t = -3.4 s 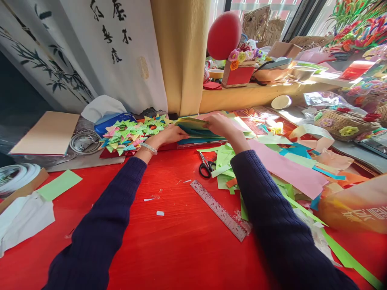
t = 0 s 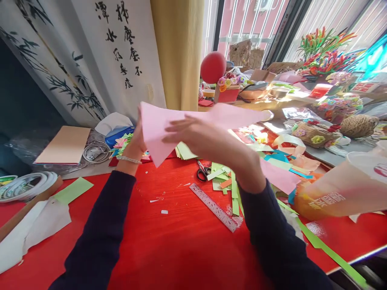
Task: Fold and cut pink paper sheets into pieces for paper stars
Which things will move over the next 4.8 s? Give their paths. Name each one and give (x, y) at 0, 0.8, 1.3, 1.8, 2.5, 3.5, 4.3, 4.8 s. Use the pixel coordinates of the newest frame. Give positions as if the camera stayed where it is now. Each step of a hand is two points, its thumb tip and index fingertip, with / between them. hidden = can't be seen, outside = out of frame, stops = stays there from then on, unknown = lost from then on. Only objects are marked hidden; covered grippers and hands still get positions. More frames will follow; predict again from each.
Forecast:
pink paper sheet: hidden (101, 108) (47, 132) (78, 173) (133, 247) (148, 221) (156, 215) (156, 212)
right hand: (185, 132)/(164, 138) (179, 195)/(146, 196) (164, 223)/(139, 224) (164, 224)/(144, 217) (203, 244)/(201, 214) outside/(176, 278) outside/(173, 279) outside/(180, 270)

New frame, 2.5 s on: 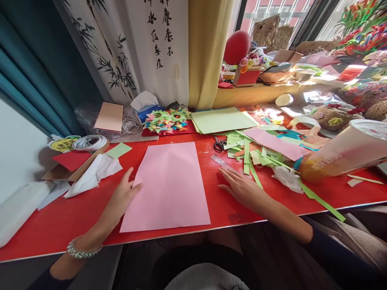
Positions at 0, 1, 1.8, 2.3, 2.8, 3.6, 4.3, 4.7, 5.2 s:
pink paper sheet: (168, 185) (181, 166) stops
left hand: (145, 180)/(135, 167) (171, 161)/(169, 164) (174, 163)/(184, 162) stops
right hand: (219, 187)/(218, 170) (213, 206)/(205, 191) (209, 215)/(199, 200) (212, 213)/(204, 196) (203, 220)/(199, 197) (202, 221)/(201, 196) (202, 230)/(204, 190) stops

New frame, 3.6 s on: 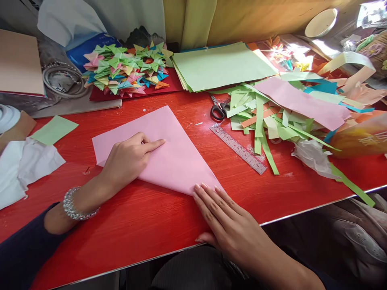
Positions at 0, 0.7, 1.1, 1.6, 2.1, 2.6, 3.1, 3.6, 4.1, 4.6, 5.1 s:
pink paper sheet: (163, 150) (162, 150) (162, 149) (162, 150) (163, 150) (163, 150) (165, 163) (167, 186) (154, 212) (151, 198) (158, 191)
clear patterned ruler: (238, 149) (238, 149) (238, 149) (238, 149) (238, 149) (238, 149) (238, 149) (238, 149) (238, 152) (220, 211) (200, 216)
left hand: (147, 148)/(163, 141) (148, 148)/(163, 140) (150, 148)/(162, 139) (151, 148)/(163, 138) (154, 148)/(163, 138) (201, 210)/(203, 176) (108, 175)/(110, 151) (163, 195)/(149, 163) (145, 206)/(161, 180) (145, 164)/(156, 148) (159, 173)/(160, 157)
right hand: (196, 234)/(193, 197) (197, 248)/(197, 188) (198, 249)/(198, 187) (197, 246)/(198, 188) (195, 244)/(198, 187) (195, 244)/(200, 189) outside/(200, 228) (172, 276)/(151, 261) (231, 208)/(219, 183) (231, 235)/(226, 205) (242, 235)/(231, 222)

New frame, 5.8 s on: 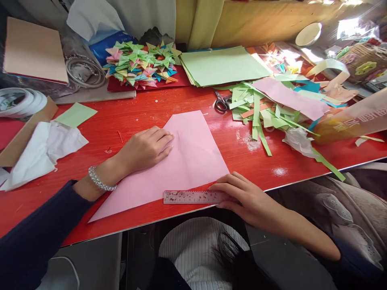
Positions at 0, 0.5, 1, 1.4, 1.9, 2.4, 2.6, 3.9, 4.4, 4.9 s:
pink paper sheet: (172, 168) (170, 169) (173, 165) (177, 163) (179, 161) (177, 163) stops
clear patterned ruler: (195, 197) (193, 143) (201, 151) (199, 163) (199, 163) (197, 162) (195, 162) (194, 161) stops
left hand: (171, 148)/(173, 138) (174, 152)/(175, 139) (189, 190)/(185, 160) (192, 193)/(190, 164) (176, 202)/(186, 177) (168, 198)/(181, 179) (174, 195)/(184, 177) (184, 190)/(194, 181) (184, 189)/(195, 180) (118, 203)/(139, 186)
right hand: (219, 200)/(208, 191) (203, 151)/(200, 139) (201, 164)/(196, 154) (211, 177)/(194, 169) (213, 180)/(195, 170) (210, 183)/(195, 172) (206, 185)/(194, 171) (203, 186)/(198, 172) (203, 188)/(196, 169) (202, 192)/(196, 170)

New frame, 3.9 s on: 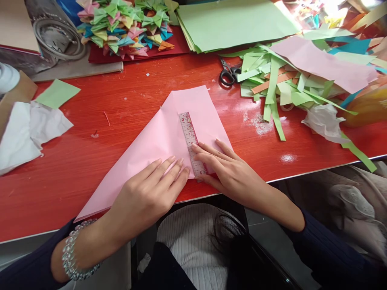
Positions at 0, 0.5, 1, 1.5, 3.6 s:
left hand: (174, 179)/(187, 169) (175, 178)/(188, 168) (104, 191)/(121, 174) (81, 194)/(108, 190) unknown
right hand: (198, 175)/(193, 159) (198, 176)/(191, 155) (197, 181)/(191, 156) (197, 180)/(191, 156) (196, 180)/(194, 144)

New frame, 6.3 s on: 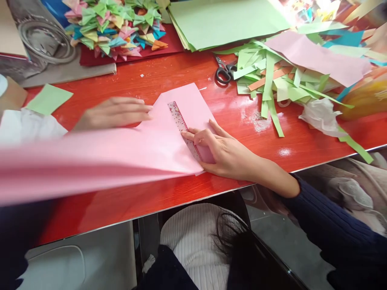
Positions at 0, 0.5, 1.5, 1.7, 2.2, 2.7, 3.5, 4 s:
pink paper sheet: (127, 153) (147, 165) (147, 164) (134, 165) (117, 126) (138, 41) (150, 21) (94, 106)
clear patterned ruler: (184, 131) (178, 120) (176, 117) (176, 116) (182, 133) (178, 120) (177, 117) (195, 112)
left hand: (140, 131)/(149, 119) (145, 140)/(160, 131) (146, 139)/(160, 131) (145, 134)/(157, 126) (142, 93)/(143, 96) (160, 77)/(156, 66) (148, 106)/(120, 79) (118, 76)/(129, 76)
right hand: (196, 161)/(185, 141) (185, 141)/(180, 128) (181, 136)/(177, 122) (184, 134)/(177, 122) (186, 134)/(176, 121) (187, 134)/(176, 120) (188, 133)/(175, 120) (204, 119)/(190, 110)

